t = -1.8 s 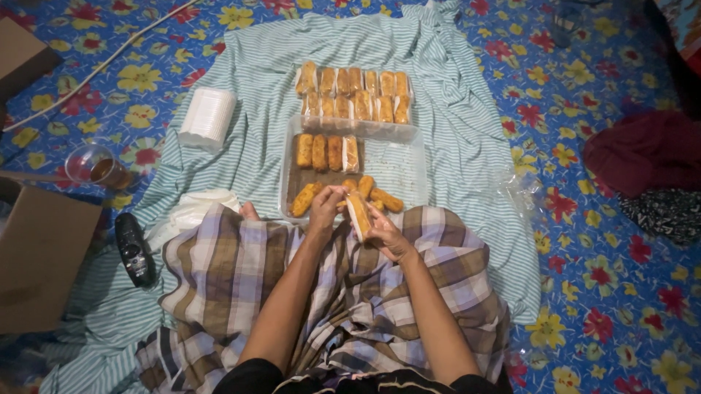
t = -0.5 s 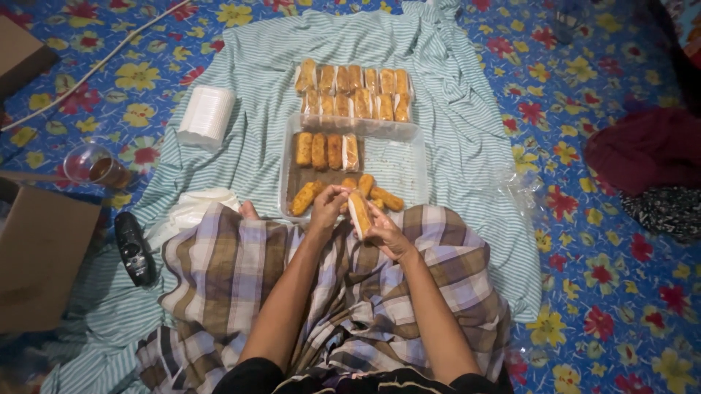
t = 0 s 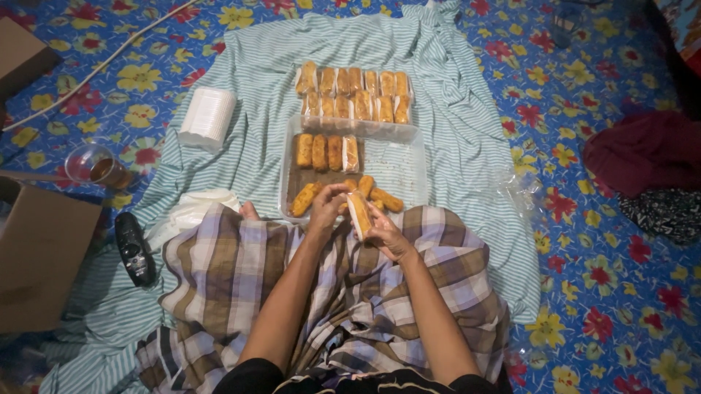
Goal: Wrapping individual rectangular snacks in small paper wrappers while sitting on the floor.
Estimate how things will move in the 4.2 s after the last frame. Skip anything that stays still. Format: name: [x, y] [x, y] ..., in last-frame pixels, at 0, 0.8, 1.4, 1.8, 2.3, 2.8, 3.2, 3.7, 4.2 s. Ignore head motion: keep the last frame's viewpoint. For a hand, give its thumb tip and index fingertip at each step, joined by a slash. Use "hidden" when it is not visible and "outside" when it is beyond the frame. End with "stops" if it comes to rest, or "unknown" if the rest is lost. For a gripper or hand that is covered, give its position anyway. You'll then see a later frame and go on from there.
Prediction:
wrapped golden snack in paper sleeve: [359, 213] [358, 213] [359, 214] [360, 210] [373, 172] [379, 156] [374, 155] [369, 155] [364, 124]
left hand: [345, 195]/[346, 188] [342, 190]/[346, 191] [345, 191]/[349, 193] [338, 192]/[337, 185] [348, 192]/[342, 180] [362, 199]/[363, 191] stops
right hand: [365, 238]/[362, 204] [363, 237]/[361, 201] [365, 238]/[362, 202] [368, 234]/[366, 199] [375, 185]/[378, 163] [384, 165]/[385, 150] [381, 165]/[384, 151] [376, 165]/[379, 152] [373, 140]/[374, 126]

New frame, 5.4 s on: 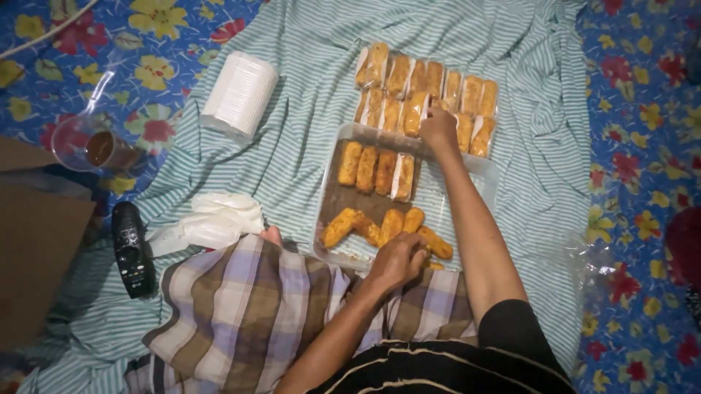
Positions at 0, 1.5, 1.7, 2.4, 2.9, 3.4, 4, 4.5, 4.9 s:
left hand: [424, 255]/[424, 245] [409, 226]/[410, 209] [370, 239]/[392, 207] [412, 245]/[428, 245] [345, 200]/[345, 192] [352, 192]/[345, 192] [349, 202]/[344, 200] [340, 191]/[339, 187] [228, 187]/[226, 184]
right hand: [431, 125]/[423, 111] [422, 224]/[432, 207] [405, 231]/[420, 206] [422, 230]/[447, 206] [416, 230]/[441, 213] [417, 230]/[443, 212] [438, 232]/[463, 213] [491, 244]/[514, 233] [493, 248]/[505, 236]

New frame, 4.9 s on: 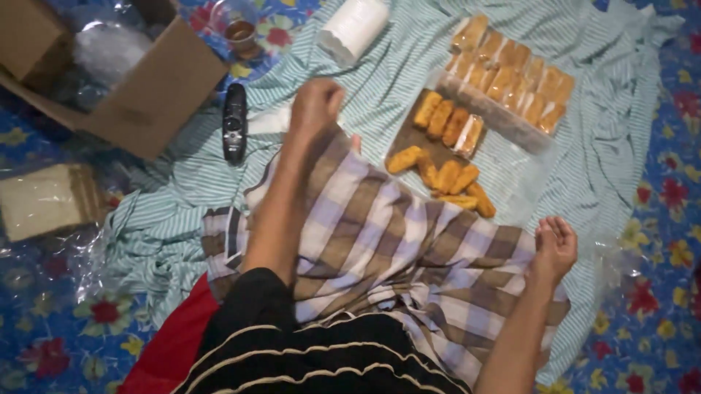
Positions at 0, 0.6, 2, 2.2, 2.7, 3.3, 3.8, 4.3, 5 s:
white paper wrapper: hidden hidden [467, 198] [466, 199] [453, 180] [461, 192] [460, 196] stops
small folded white paper: hidden hidden [489, 191] [488, 192] [492, 190] [490, 170] stops
left hand: [339, 97]/[337, 95] [294, 108]/[293, 105] [448, 186]/[449, 181] [446, 187]/[448, 180] [437, 172]/[439, 166] [443, 180]/[446, 172] [442, 186]/[444, 180] [441, 191]/[441, 184] [437, 192]/[441, 182]
right hand: [545, 226]/[560, 218] [550, 226]/[562, 218] [507, 196]/[503, 186] [498, 196]/[501, 189] [509, 203]/[513, 204] [489, 200]/[492, 188] [484, 200]/[488, 194] [486, 199]/[489, 196] [494, 201]/[493, 197]

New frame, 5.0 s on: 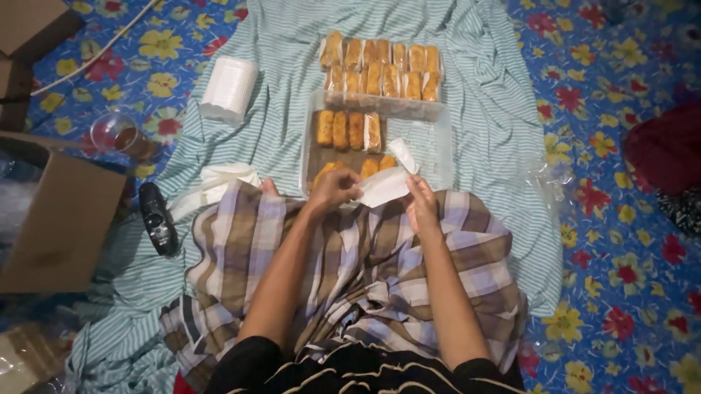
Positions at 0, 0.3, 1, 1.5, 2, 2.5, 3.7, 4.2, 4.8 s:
white paper wrapper: [384, 187] [386, 184] [361, 152] [366, 153] [385, 181] [357, 161] [333, 150] [329, 150] [314, 149]
left hand: [359, 193]/[359, 182] [359, 192]/[360, 179] [344, 168]/[339, 161] [349, 169]/[343, 161] [364, 193]/[363, 183] [351, 161]/[347, 161] [314, 138]/[323, 139] [308, 137]/[321, 138] [291, 141]/[302, 139]
right hand: [408, 178]/[408, 174] [413, 180]/[406, 172] [462, 178]/[429, 171] [433, 183]/[420, 166] [393, 179]/[387, 177] [370, 161]/[375, 138] [410, 194]/[406, 173] [410, 191]/[409, 176] [404, 171]/[413, 159]

